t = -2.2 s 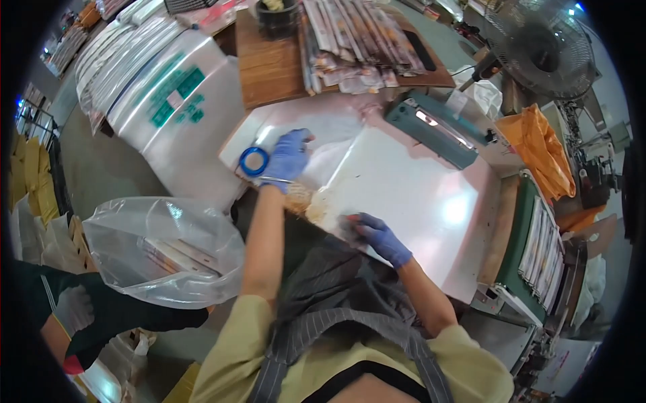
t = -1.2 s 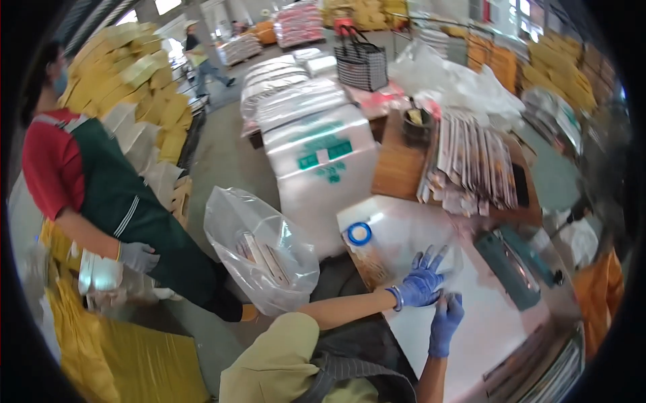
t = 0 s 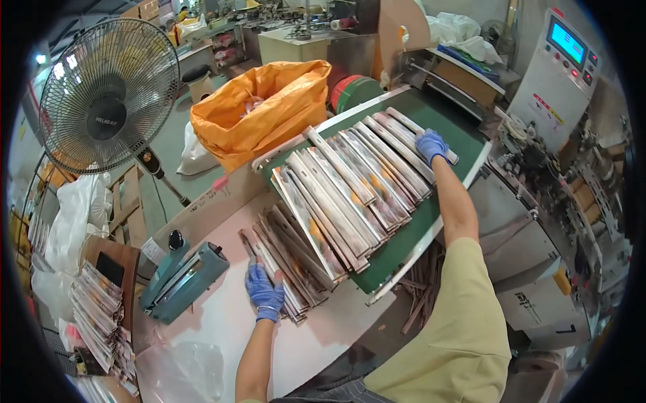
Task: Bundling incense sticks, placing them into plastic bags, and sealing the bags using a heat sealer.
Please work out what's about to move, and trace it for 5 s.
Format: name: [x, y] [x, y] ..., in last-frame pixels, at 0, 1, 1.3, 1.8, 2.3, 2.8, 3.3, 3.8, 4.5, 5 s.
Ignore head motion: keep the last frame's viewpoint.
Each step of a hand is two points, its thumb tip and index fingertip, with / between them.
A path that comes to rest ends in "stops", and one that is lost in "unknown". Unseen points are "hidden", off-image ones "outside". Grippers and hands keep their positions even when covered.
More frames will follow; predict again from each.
bundle of wrapped incense sticks: [345, 199] [230, 327] [188, 368] outside outside outside [185, 401] [236, 319] [229, 319] [233, 313]
clear plastic bag: [189, 370] [189, 370] [189, 370] [189, 370] [203, 377] [265, 402] [196, 387] [233, 307] [228, 316] [231, 311]
left hand: [278, 272]/[258, 258] [247, 307]/[233, 286] [256, 373]/[184, 303] [240, 374]/[218, 330] [229, 388]/[217, 376] outside/[284, 401] [148, 364]/[152, 363] [268, 337]/[205, 299] [195, 306]/[201, 304] [176, 378]/[161, 376]
right hand: [415, 131]/[423, 134] [246, 300]/[242, 290] [258, 361]/[224, 291] [224, 367]/[204, 342] [224, 380]/[223, 379] [313, 391]/[304, 386] [199, 354]/[189, 351] [175, 241]/[175, 233] [194, 230]/[192, 228] [199, 225]/[198, 223]

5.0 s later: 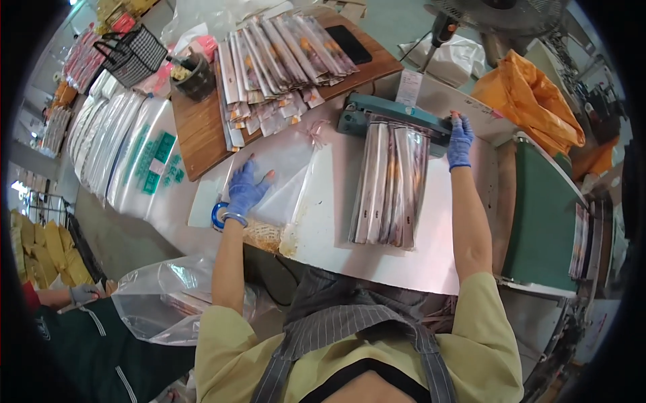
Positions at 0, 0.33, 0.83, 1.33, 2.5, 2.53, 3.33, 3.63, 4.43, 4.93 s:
bundle of wrapped incense sticks: [390, 184] [369, 198] [360, 206] [360, 206] [357, 206] [360, 206] [341, 197] stops
clear plastic bag: [390, 181] [371, 194] [362, 202] [362, 202] [357, 202] [360, 201] [342, 193] stops
bundle of wrapped incense sticks: [582, 242] [582, 242] [582, 242] [582, 242] [582, 242] [582, 242] [582, 242] [552, 226] [528, 220] [524, 214]
clear plastic bag: [281, 179] [277, 173] [287, 176] [302, 194] [356, 167] [361, 168] [322, 180] stops
left hand: [270, 174]/[255, 157] [278, 198]/[268, 200] [305, 194]/[290, 183] [318, 176]/[299, 185] [387, 198]/[390, 175] [389, 200]/[392, 177] [418, 215]/[430, 196] [422, 214]/[433, 198] [421, 216]/[430, 200] [453, 198]/[449, 180]
right hand: [452, 114]/[451, 111] [372, 194]/[393, 174] [353, 211]/[354, 207] [316, 193]/[324, 183] [368, 173]/[395, 152] [369, 187]/[395, 168] [553, 253]/[554, 246] [564, 236]/[569, 228] [579, 230]/[583, 236] [560, 218]/[559, 221]

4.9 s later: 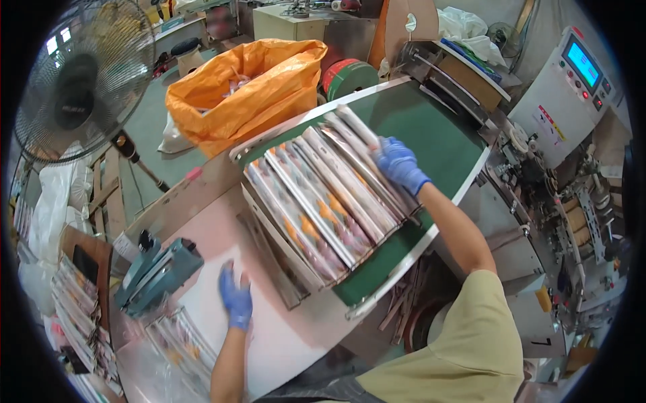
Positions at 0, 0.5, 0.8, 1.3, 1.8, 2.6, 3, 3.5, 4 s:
bundle of wrapped incense sticks: [325, 201] [251, 270] [233, 298] [216, 323] [254, 397] [255, 395] [301, 362] [163, 324] [189, 343]
clear plastic bag: [146, 381] [146, 381] [146, 381] [146, 381] [146, 381] [165, 350] [278, 360] [177, 354] [183, 359]
left hand: [247, 275]/[233, 261] [232, 254]/[201, 256] [229, 287]/[224, 271] [246, 358]/[177, 297] [210, 373]/[231, 350] [213, 374]/[218, 366] [291, 380]/[302, 375] [125, 331]/[119, 326] [149, 351]/[140, 333]
right hand: [375, 145]/[382, 142] [258, 225]/[276, 216] [231, 278]/[230, 275] [244, 361]/[209, 290] [197, 365]/[188, 350] [199, 389]/[175, 345] [317, 364]/[309, 358] [196, 335]/[194, 332] [203, 330]/[199, 337]

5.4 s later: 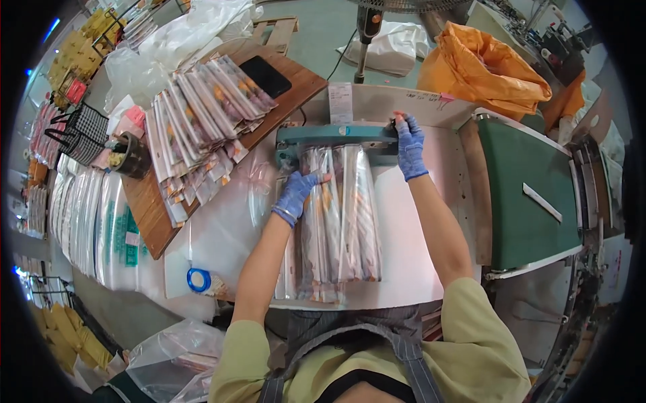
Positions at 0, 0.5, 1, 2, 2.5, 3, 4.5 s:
bundle of wrapped incense sticks: [289, 257] [339, 305] [209, 346] hidden hidden hidden hidden
clear plastic bag: [289, 255] [341, 295] [221, 303] hidden hidden hidden hidden
bundle of wrapped incense sticks: [340, 214] [358, 274] [196, 271] [201, 366] stops
clear plastic bag: [340, 210] [356, 273] [189, 276] [201, 366] stops
clear plastic bag: hidden hidden hidden [242, 244] [251, 216] [256, 215] [275, 236]
left hand: [327, 176]/[324, 168] [338, 263]/[312, 236] [172, 336]/[160, 325] [257, 282]/[255, 272] [298, 257]/[286, 237] [282, 252]/[276, 252] [301, 278]/[290, 268]
right hand: [399, 119]/[398, 114] [384, 265]/[378, 252] [252, 367]/[240, 342] [267, 355]/[257, 351] [330, 244]/[326, 238] [320, 249]/[318, 242] [273, 83]/[277, 71]

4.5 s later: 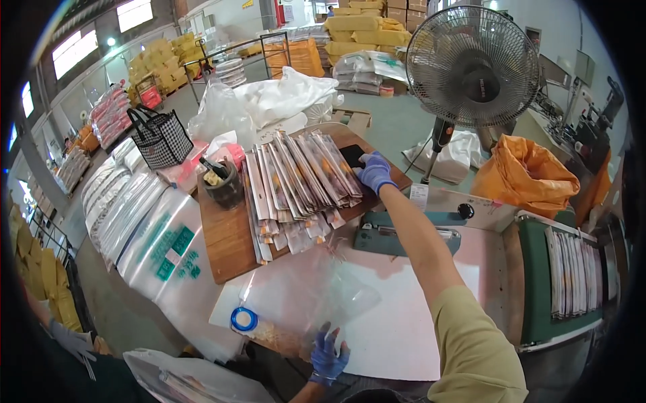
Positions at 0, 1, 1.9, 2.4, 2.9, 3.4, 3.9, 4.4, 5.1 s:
bundle of wrapped incense sticks: [572, 272] [572, 272] [552, 277] [540, 275] [484, 291] [491, 295] [490, 331] [406, 385] [417, 382]
clear plastic bag: [338, 297] [338, 297] [338, 297] [338, 297] [338, 297] [338, 297] [338, 297] [338, 297] [425, 335]
left hand: [345, 341]/[339, 330] [341, 346]/[331, 337] [456, 309]/[458, 290] [462, 295]/[453, 277] [482, 272]/[463, 269] [477, 318]/[467, 266] [471, 357]/[458, 278] [333, 330]/[327, 321] [402, 380]/[428, 371]
right hand: [360, 167]/[364, 158] [396, 251]/[405, 229] [588, 272]/[596, 266] [573, 262]/[571, 266] [518, 262]/[518, 269] [491, 314]/[491, 275] [473, 361]/[499, 306] [399, 335]/[386, 334] [430, 381]/[429, 367]

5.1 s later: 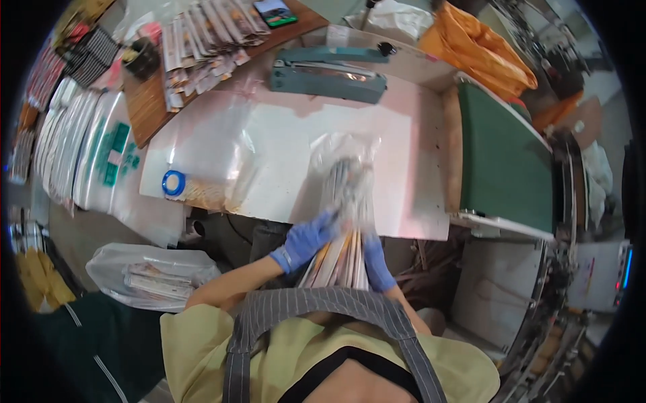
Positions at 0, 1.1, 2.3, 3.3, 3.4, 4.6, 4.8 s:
bundle of wrapped incense sticks: [341, 234] [354, 136] [298, 133] [298, 133] [298, 133] hidden hidden
clear plastic bag: [345, 181] [354, 132] [302, 129] [302, 129] [302, 129] hidden hidden
clear plastic bag: [207, 151] [207, 151] [219, 138] [242, 133] [241, 135] hidden hidden
left hand: [325, 231]/[350, 220] [349, 133]/[349, 103] [262, 180]/[250, 173] [251, 146]/[245, 140] [255, 148]/[248, 138] [324, 170]/[321, 136] [322, 170]/[320, 135]
right hand: [358, 237]/[356, 221] [386, 120]/[389, 109] [388, 69]/[394, 61] [290, 153]/[293, 157] [287, 158]/[290, 162] [413, 227]/[426, 212] [413, 226]/[426, 212]

